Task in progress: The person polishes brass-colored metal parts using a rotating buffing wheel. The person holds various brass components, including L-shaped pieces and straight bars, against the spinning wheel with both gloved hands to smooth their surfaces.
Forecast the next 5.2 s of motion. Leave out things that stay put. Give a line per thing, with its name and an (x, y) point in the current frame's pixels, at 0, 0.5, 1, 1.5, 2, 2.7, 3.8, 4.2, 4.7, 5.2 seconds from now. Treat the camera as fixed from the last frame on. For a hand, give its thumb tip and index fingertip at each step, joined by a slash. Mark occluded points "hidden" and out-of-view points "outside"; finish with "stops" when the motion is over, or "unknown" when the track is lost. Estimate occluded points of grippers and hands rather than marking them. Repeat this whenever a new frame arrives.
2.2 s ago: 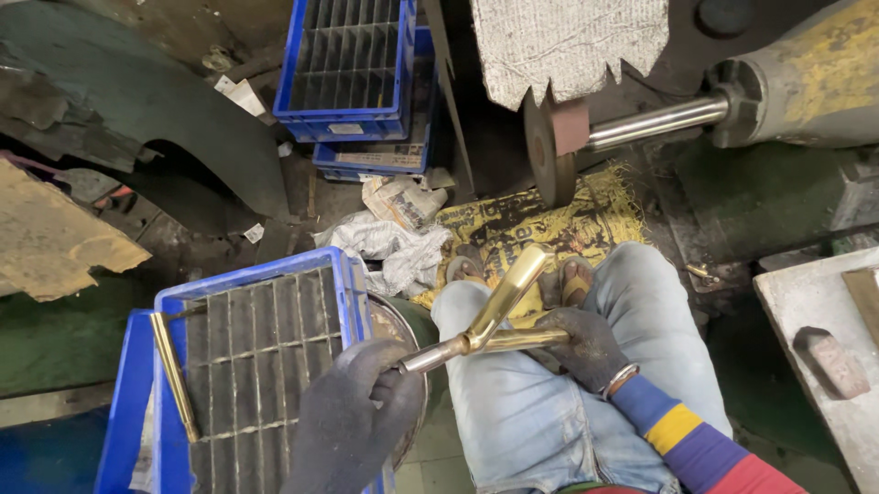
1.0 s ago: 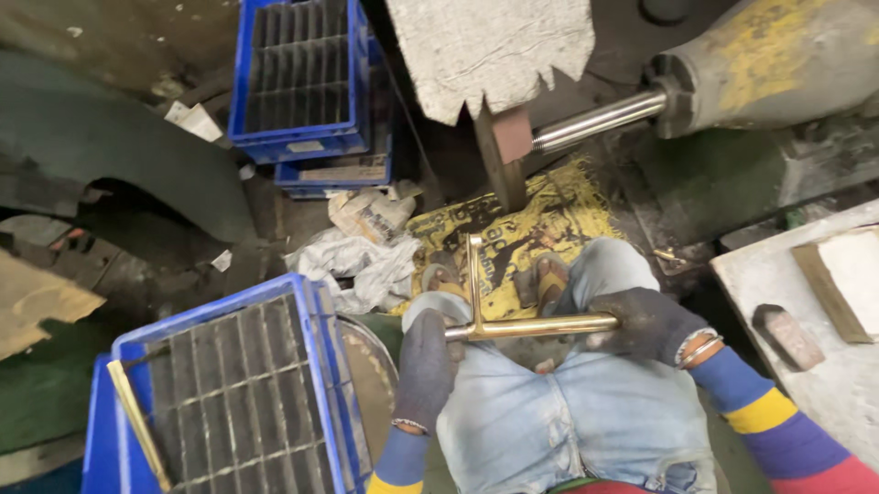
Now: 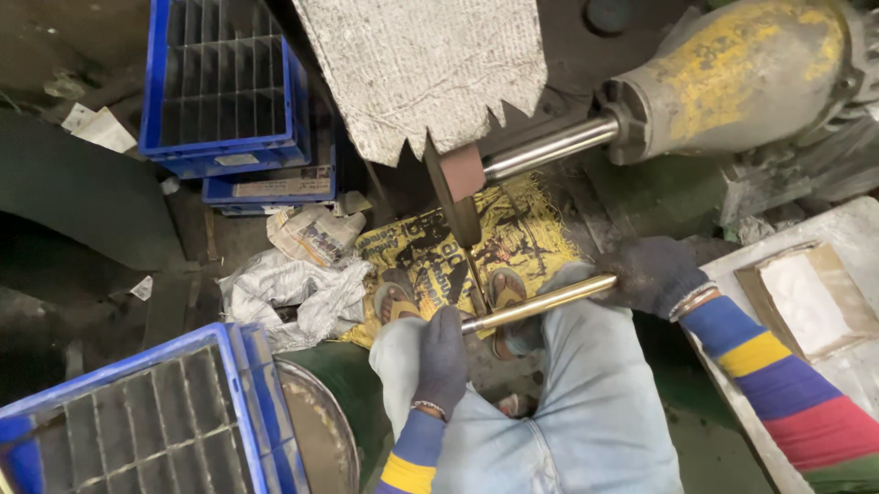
L-shaped brass handle with steel end: (538, 303) (525, 255) (518, 270) (513, 272) (521, 252) (485, 259) (532, 248) (449, 273) (460, 268) (485, 255)
left hand: (457, 329)/(462, 322) (467, 277)/(452, 267) (460, 298)/(445, 289) (441, 313)/(427, 295) (449, 283)/(440, 264) (408, 287)/(402, 277) (451, 265)/(448, 250) (369, 285)/(377, 287) (384, 287)/(383, 282) (404, 273)/(404, 266)
right hand: (594, 296)/(605, 277) (576, 249)/(576, 235) (576, 267)/(570, 236) (601, 226)/(598, 232) (603, 216)/(604, 219) (562, 226)/(565, 222) (611, 234)/(609, 222) (540, 244)/(534, 243) (545, 239)/(538, 230) (569, 229)/(563, 222)

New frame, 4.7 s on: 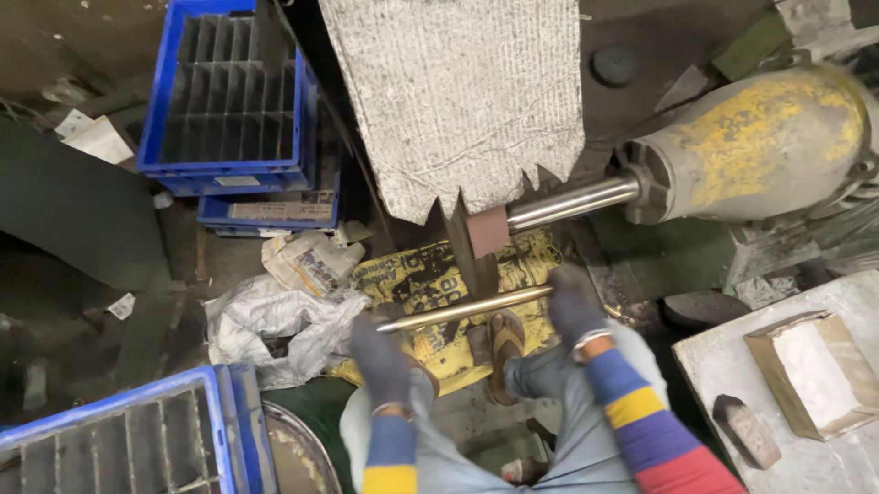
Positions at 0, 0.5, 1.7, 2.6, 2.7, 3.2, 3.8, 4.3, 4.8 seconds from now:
L-shaped brass handle with steel end: (464, 310) (491, 298) (429, 319) (468, 304) (433, 315) (523, 295) (421, 321) (543, 288) (422, 322)
left hand: (384, 327)/(382, 322) (406, 313)/(405, 305) (352, 339)/(348, 330) (383, 324)/(390, 314) (357, 337)/(363, 331) (445, 315)/(438, 305) (347, 345)/(336, 338) (458, 304)/(453, 293) (343, 343)/(338, 340)
right hand: (552, 284)/(545, 274) (578, 276)/(571, 268) (519, 291)/(513, 282) (559, 274)/(553, 273) (520, 287)/(514, 282) (606, 285)/(604, 271) (501, 308)/(501, 289) (617, 285)/(613, 269) (501, 308)/(499, 301)

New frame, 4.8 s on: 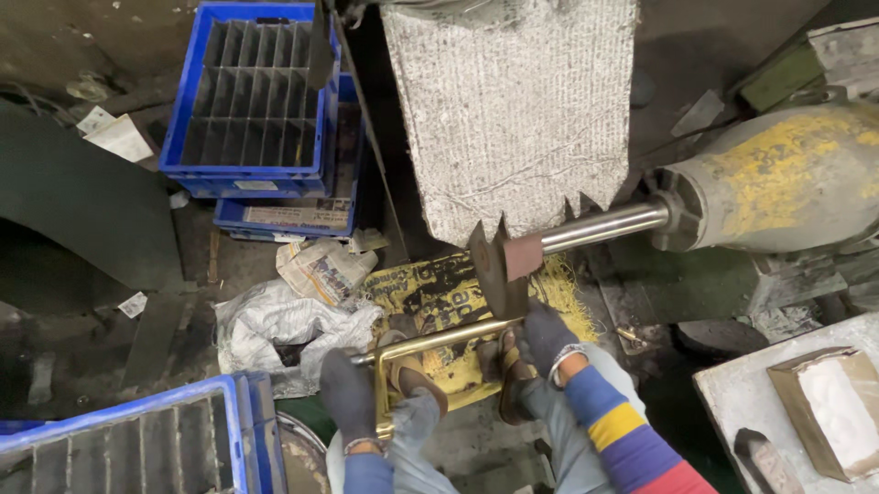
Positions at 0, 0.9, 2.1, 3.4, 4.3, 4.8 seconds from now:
L-shaped brass handle with steel end: (438, 340) (448, 334) (448, 335) (531, 312) (461, 331) (539, 312)
left hand: (359, 359)/(353, 356) (364, 349)/(376, 346) (369, 363)/(362, 359) (446, 329)/(444, 324) (391, 358)/(383, 355) (449, 324)/(459, 327)
right hand: (517, 329)/(515, 321) (534, 312)/(522, 302) (534, 308)/(526, 297) (613, 288)/(604, 272) (541, 298)/(535, 296) (621, 274)/(617, 273)

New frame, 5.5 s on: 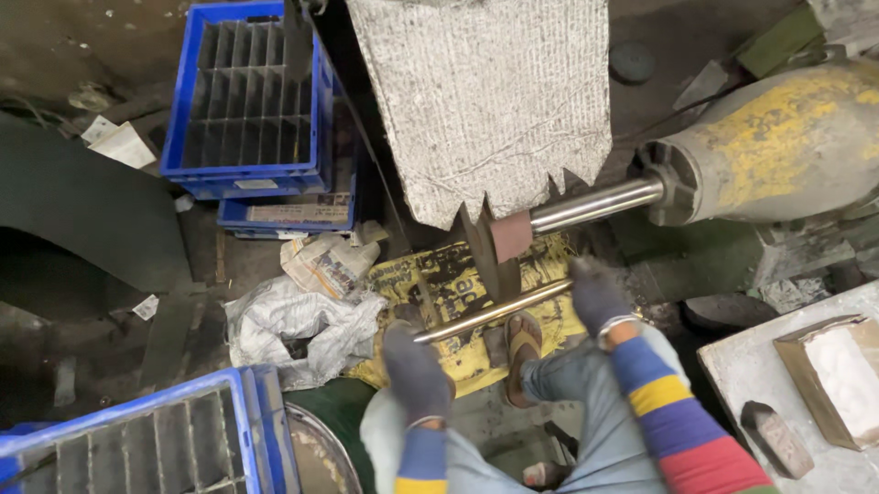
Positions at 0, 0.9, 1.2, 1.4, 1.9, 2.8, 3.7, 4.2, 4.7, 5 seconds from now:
L-shaped brass handle with steel end: (492, 313) (449, 328) (539, 302) (548, 300) (446, 328) (445, 327) (444, 326) (564, 295) (450, 328) (543, 303)
left hand: (419, 342)/(416, 338) (379, 359)/(372, 355) (464, 324)/(458, 314) (458, 311)/(464, 312) (375, 359)/(363, 354) (368, 347)/(360, 341) (364, 347)/(361, 341) (474, 305)/(482, 311) (378, 352)/(366, 341) (465, 318)/(464, 314)
right hand: (574, 267)/(570, 279) (529, 289)/(523, 278) (620, 273)/(613, 253) (631, 257)/(626, 262) (530, 302)/(520, 278) (531, 300)/(520, 291) (532, 310)/(521, 299) (649, 261)/(644, 270) (539, 309)/(532, 294) (622, 284)/(617, 273)

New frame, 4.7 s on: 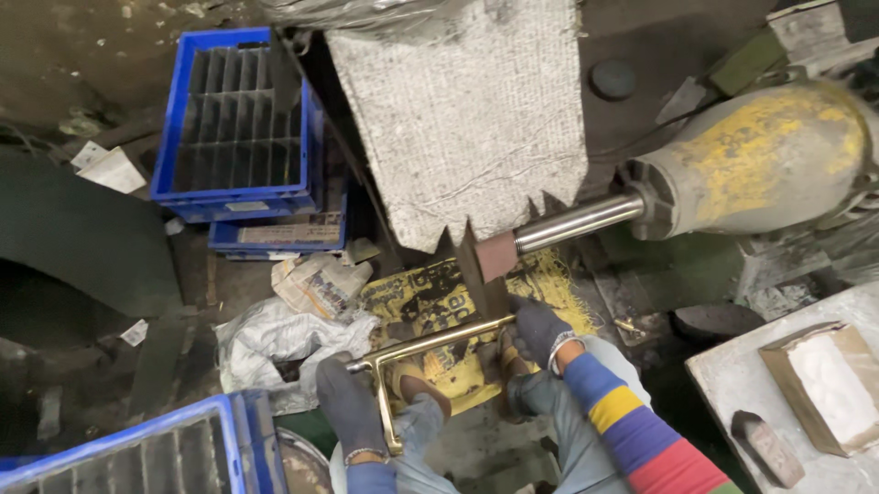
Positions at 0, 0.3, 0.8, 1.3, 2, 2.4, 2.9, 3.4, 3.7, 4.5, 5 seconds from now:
L-shaped brass handle with steel end: (433, 342) (524, 313) (426, 341) (526, 303) (437, 342) (466, 424) outside outside outside outside outside
left hand: (360, 369)/(348, 359) (448, 331)/(447, 326) (364, 354)/(352, 357) (441, 328)/(440, 321) (366, 377)/(351, 369) (319, 422)/(348, 410) (312, 446)/(345, 444) outside outside outside outside
right hand: (521, 319)/(514, 304) (601, 291)/(595, 281) (518, 311)/(506, 299) (598, 289)/(597, 284) (519, 325)/(512, 310) (591, 402)/(582, 438) outside outside outside outside/(622, 470) outside/(591, 491)

